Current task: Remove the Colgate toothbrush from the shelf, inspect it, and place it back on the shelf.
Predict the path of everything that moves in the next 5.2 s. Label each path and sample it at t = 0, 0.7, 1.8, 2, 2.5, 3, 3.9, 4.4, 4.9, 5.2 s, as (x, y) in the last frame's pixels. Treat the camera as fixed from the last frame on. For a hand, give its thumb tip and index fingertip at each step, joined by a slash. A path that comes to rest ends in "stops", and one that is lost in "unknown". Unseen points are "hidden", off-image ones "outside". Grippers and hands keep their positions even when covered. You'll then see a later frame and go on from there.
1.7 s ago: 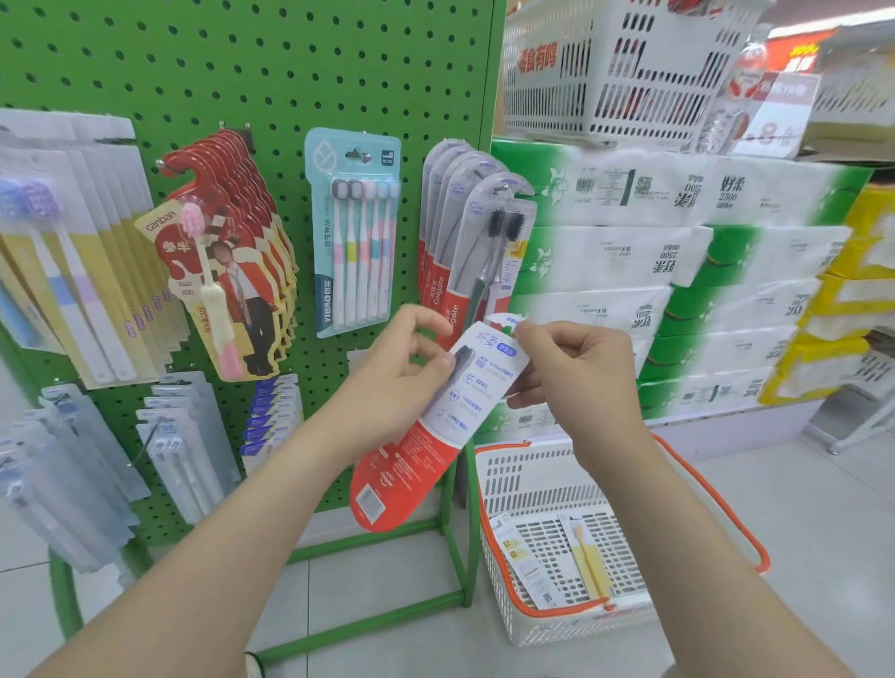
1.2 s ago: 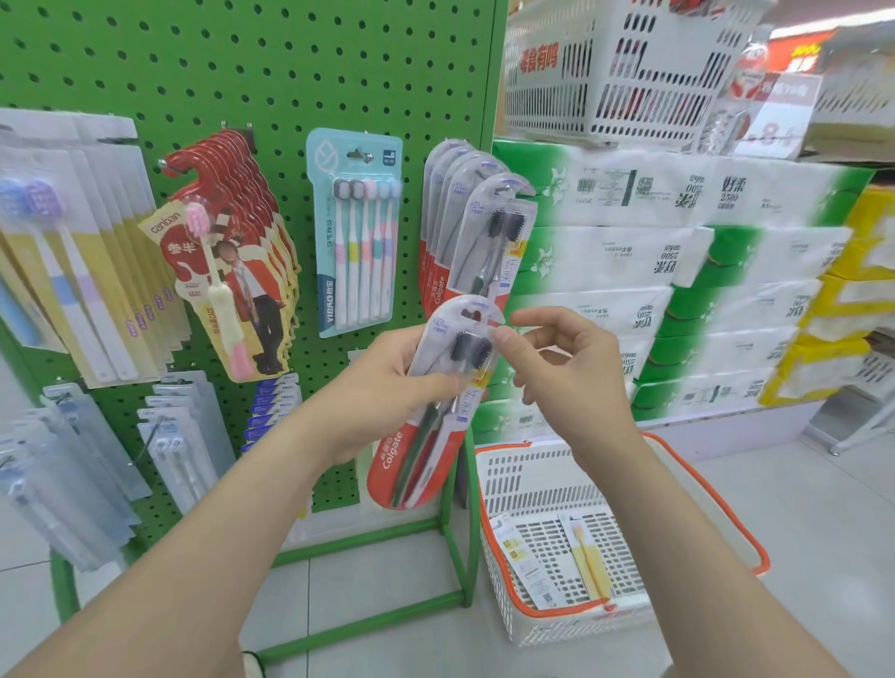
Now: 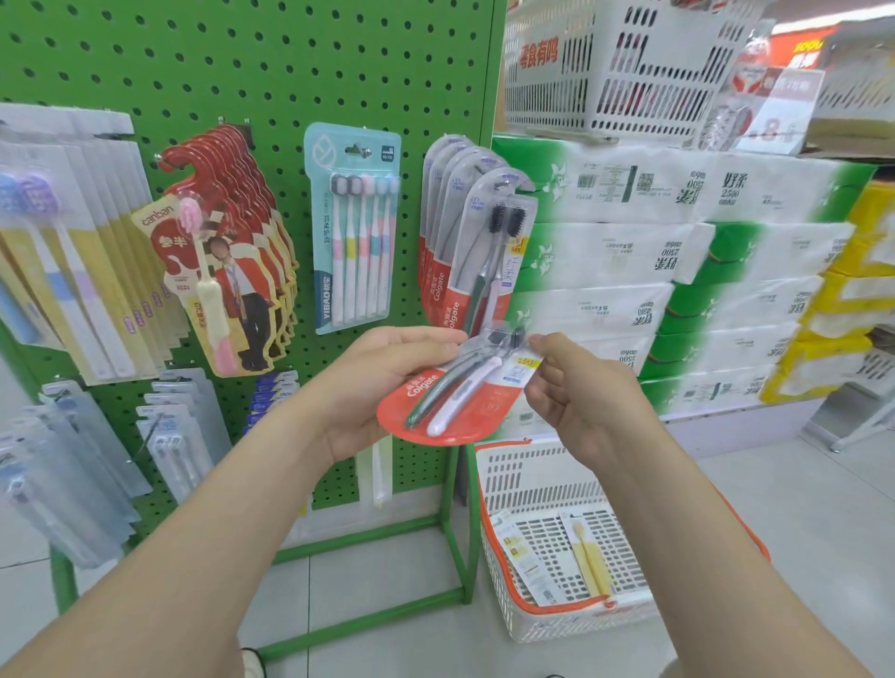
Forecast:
Colgate twin toothbrush pack, green and white brushes: (466, 387) (458, 446) (457, 367) (460, 334) (397, 214) (429, 222) (449, 226) (458, 241) hidden hidden
Colgate twin toothbrush pack, green and white brushes: (484, 261) (484, 261) (484, 261) (484, 261) (484, 261) (481, 255) (493, 259) (487, 261) (499, 266) (506, 272)
left hand: (457, 358)/(471, 350) (510, 400)/(496, 393) (457, 310)/(455, 276) (429, 294)/(446, 264) (371, 193)/(381, 159) (403, 199)/(416, 162) (427, 212)/(438, 176) (437, 221)/(463, 197) (446, 211)/(445, 202) (449, 217)/(453, 216)
right hand: (527, 346)/(537, 361) (504, 329)/(516, 348) (455, 343)/(438, 314) (472, 305)/(481, 291) (526, 256)/(538, 222) (503, 242)/(533, 205) (493, 266)/(518, 236) (489, 270)/(514, 237) (497, 276)/(512, 256) (511, 280)/(523, 253)

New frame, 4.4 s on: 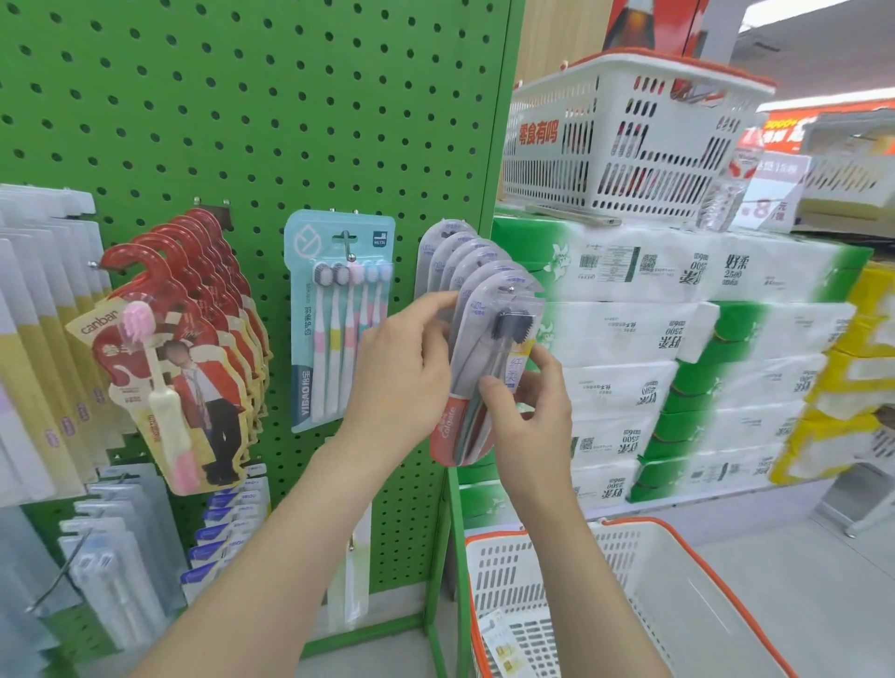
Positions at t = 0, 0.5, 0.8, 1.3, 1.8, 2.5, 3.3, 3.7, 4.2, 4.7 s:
Colgate twin toothbrush pack, blue and white brushes: hidden (446, 335) (451, 342) (428, 363) (394, 402) (420, 446) (469, 535) (479, 555) (477, 547) (487, 527)
Colgate twin toothbrush pack, green and white brushes: (487, 369) (500, 372) (508, 380) (501, 384) (484, 379) (491, 374) stops
left hand: (431, 320)/(461, 294) (442, 308)/(441, 296) (445, 312)/(449, 310) (408, 355)/(406, 360) (374, 403)/(366, 410) (369, 409)/(371, 415) (473, 419)/(488, 454) (500, 432)/(510, 471) (475, 425)/(496, 460) (488, 468)/(490, 461)
right hand: (488, 377)/(517, 337) (498, 383)/(515, 357) (514, 389)/(527, 355) (506, 390)/(509, 377) (481, 387)/(497, 388) (467, 420)/(461, 399) (549, 458)/(554, 495) (565, 427)/(531, 459) (539, 430)/(506, 452) (560, 436)/(536, 457)

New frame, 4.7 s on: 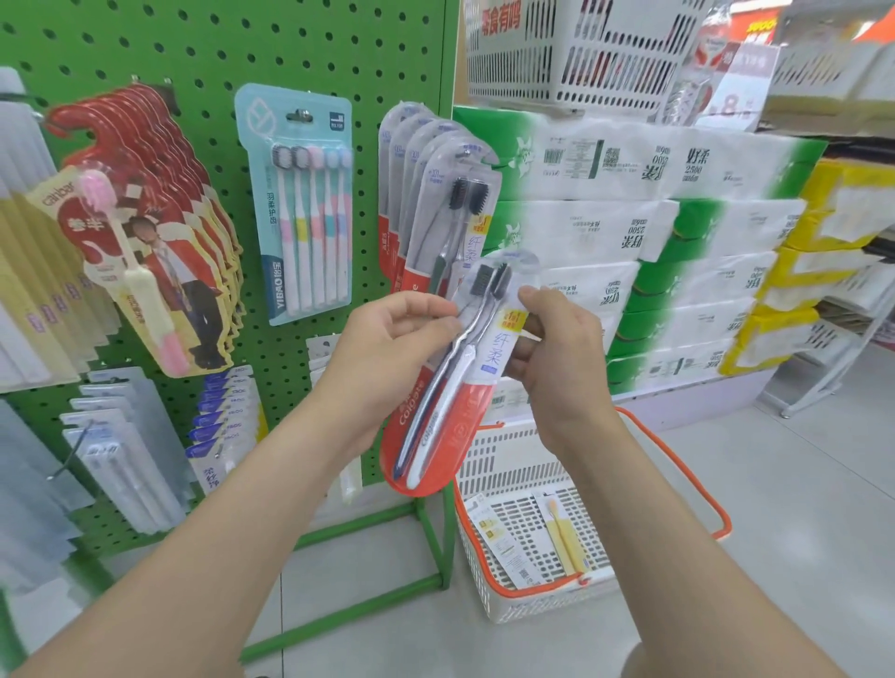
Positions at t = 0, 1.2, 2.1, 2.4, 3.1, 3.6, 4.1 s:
Colgate twin toothbrush pack, blue and white brushes: (456, 373) (512, 321) (474, 345) (472, 357) (434, 410) (408, 422) (468, 362)
left hand: (455, 324)/(456, 320) (449, 363)/(477, 350) (469, 365)/(461, 337) (462, 363)/(468, 341) (437, 311)/(444, 316) (435, 322)/(447, 323) (441, 378)/(446, 333)
right hand: (517, 291)/(496, 311) (559, 272)/(544, 292) (485, 326)/(496, 270) (483, 334)/(489, 283) (492, 317)/(474, 341) (489, 325)/(473, 345) (559, 301)/(545, 315)

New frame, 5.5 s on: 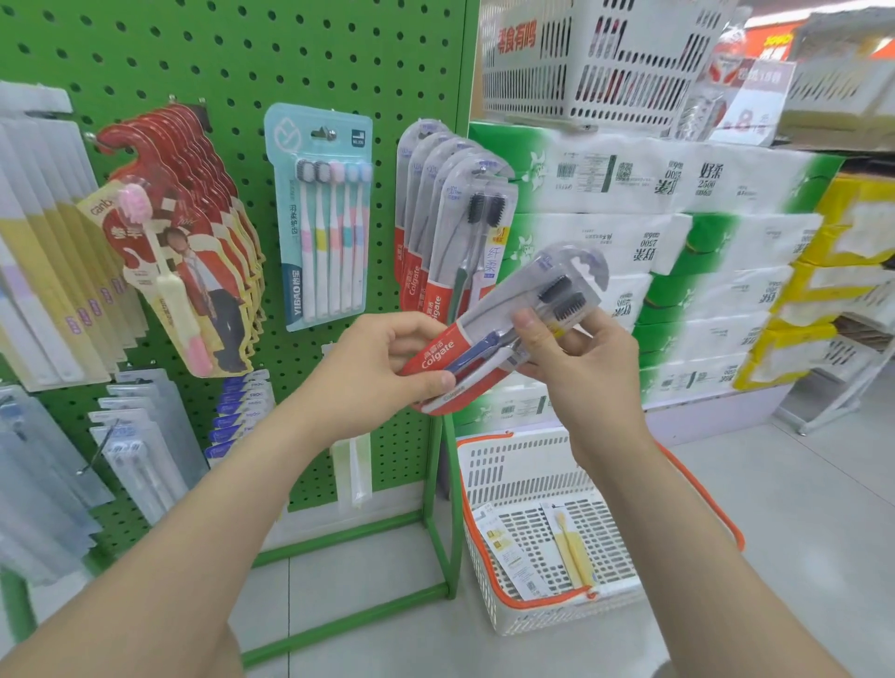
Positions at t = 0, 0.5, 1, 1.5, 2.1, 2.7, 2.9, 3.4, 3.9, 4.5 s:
Colgate twin toothbrush pack, blue and white brushes: (501, 333) (494, 344) (435, 329) (382, 219) (402, 212) (405, 203) (410, 205) (413, 210) (423, 225) hidden
left hand: (451, 384)/(456, 355) (445, 361)/(459, 364) (419, 296)/(434, 289) (357, 211)/(377, 226) (372, 192)/(397, 182) (375, 181)/(394, 175) (385, 177)/(401, 179) (386, 188)/(400, 188) (413, 202)/(433, 190) (409, 242)/(437, 217)
right hand: (522, 315)/(530, 301) (518, 327)/(526, 294) (470, 315)/(486, 325) (482, 277)/(513, 233) (473, 267)/(474, 251) (486, 263)/(487, 257) (485, 264)/(487, 257) (486, 265)/(481, 254) (483, 267)/(477, 248) (471, 274)/(470, 253)

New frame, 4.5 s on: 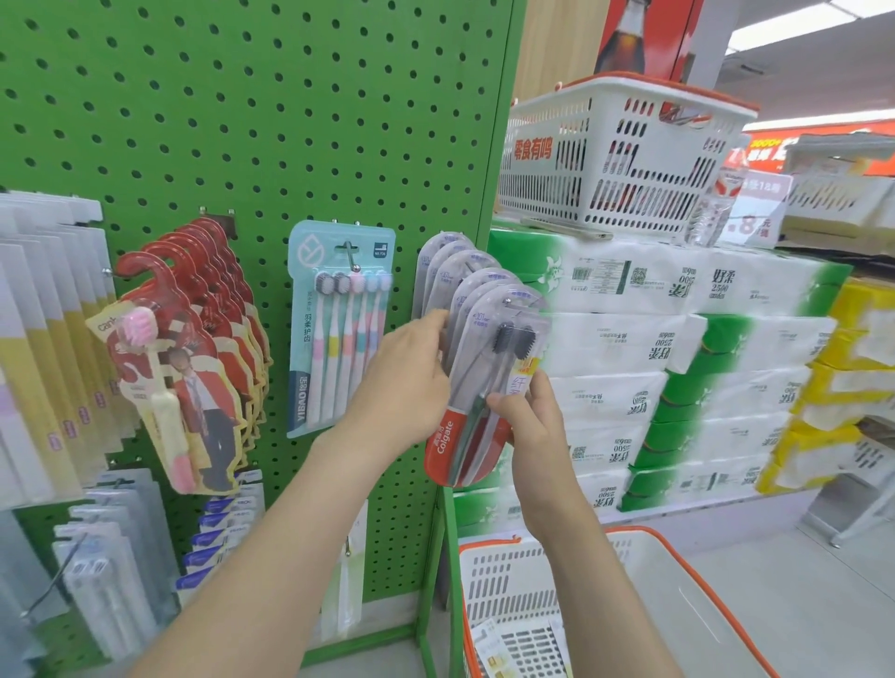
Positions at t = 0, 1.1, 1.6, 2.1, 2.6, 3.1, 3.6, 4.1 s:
Colgate twin toothbrush pack, white and green brushes: hidden (440, 334) (394, 380) (392, 435) (415, 522) (404, 568) (467, 509) (495, 477)
left hand: (425, 355)/(455, 330) (425, 323)/(425, 329) (382, 379)/(378, 384) (349, 418)/(350, 429) (417, 440)/(427, 482) (444, 472)/(451, 503) (436, 478)/(455, 502) (405, 456)/(447, 454)
right hand: (490, 400)/(488, 371) (502, 399)/(510, 360) (490, 419)/(511, 374) (491, 458)/(479, 436) (468, 495)/(442, 486) (521, 454)/(481, 480) (552, 450)/(538, 445) (591, 443)/(570, 447)

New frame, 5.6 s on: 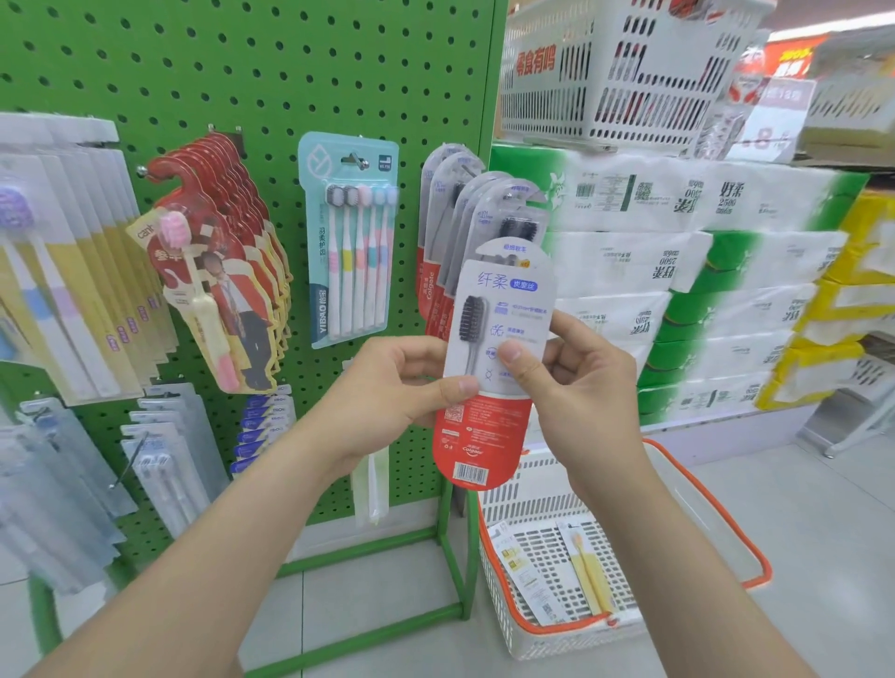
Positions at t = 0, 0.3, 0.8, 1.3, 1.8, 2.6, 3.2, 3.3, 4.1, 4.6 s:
Colgate twin toothbrush pack, white and green brushes: (492, 363) (477, 397) (457, 421) (451, 444) (475, 403) (481, 420) (470, 424) (462, 426) (435, 418) (417, 430)
left hand: (474, 382)/(477, 364) (453, 344)/(455, 334) (438, 324)/(458, 339) (465, 340)/(478, 358) (455, 383)/(462, 379) (467, 456)/(485, 397) (466, 392)/(482, 380) (457, 368)/(472, 360) (411, 332)/(415, 320) (417, 311)/(435, 337)
right hand: (506, 348)/(516, 312) (489, 370)/(497, 330) (488, 362)/(484, 371) (518, 355)/(504, 364) (573, 341)/(547, 358) (530, 323)/(536, 318) (506, 338)/(512, 338) (503, 343)/(509, 337) (473, 359)/(466, 369) (407, 403)/(421, 360)

